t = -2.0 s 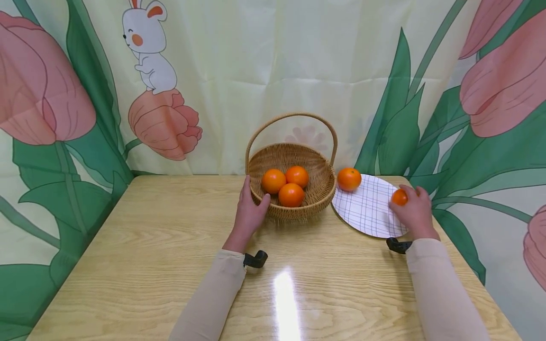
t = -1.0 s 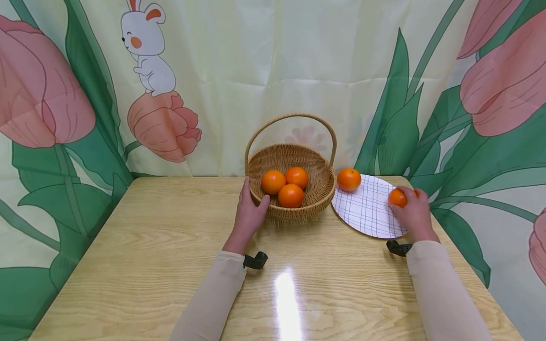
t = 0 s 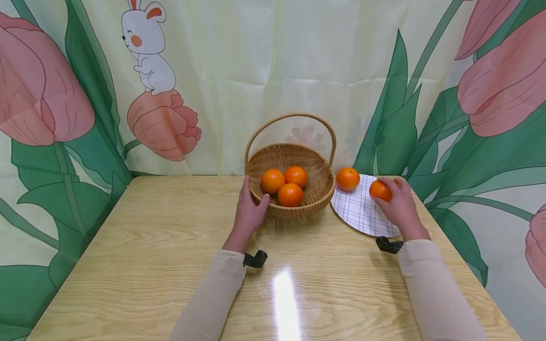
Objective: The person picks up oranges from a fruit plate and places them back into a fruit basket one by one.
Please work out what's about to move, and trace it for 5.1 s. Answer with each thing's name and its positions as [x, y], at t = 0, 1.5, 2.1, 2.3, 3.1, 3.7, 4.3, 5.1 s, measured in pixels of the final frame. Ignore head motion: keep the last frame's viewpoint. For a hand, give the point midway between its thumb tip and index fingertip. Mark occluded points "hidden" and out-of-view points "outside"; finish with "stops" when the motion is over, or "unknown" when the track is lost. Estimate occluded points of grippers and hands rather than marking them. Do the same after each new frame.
orange: [381, 190] [358, 177] [345, 173] [341, 172] [320, 174] [311, 176] [310, 182] [311, 188]
right hand: [381, 189] [355, 179] [342, 176] [337, 175] [315, 177] [306, 177] [305, 183] [311, 181]

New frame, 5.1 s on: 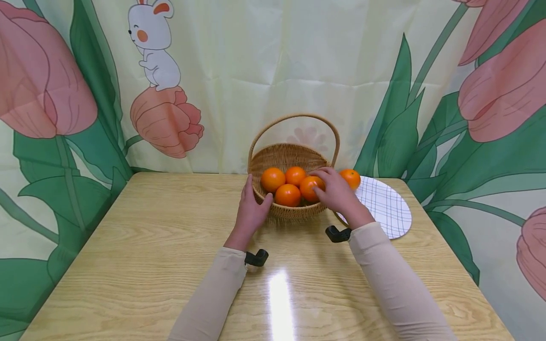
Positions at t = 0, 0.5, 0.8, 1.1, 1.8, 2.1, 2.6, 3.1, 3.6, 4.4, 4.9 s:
right hand: [314, 182] [328, 175] [336, 171] [342, 170] [347, 174] [346, 175] [346, 176] [347, 179] [349, 180] [352, 179] [354, 177]

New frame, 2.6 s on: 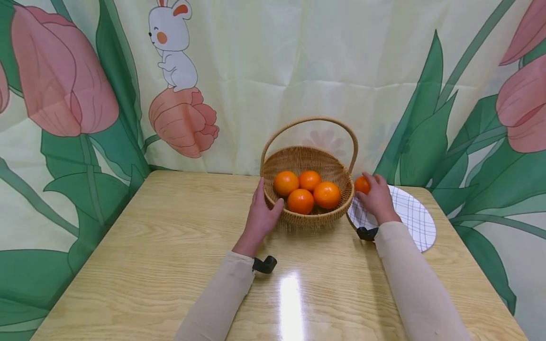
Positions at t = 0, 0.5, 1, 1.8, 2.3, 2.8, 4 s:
orange: [364, 185] [366, 186] [366, 188] [368, 189] [369, 187] [365, 185] [325, 194]
right hand: [365, 183] [365, 186] [367, 188] [371, 186] [372, 185] [368, 184] [331, 194]

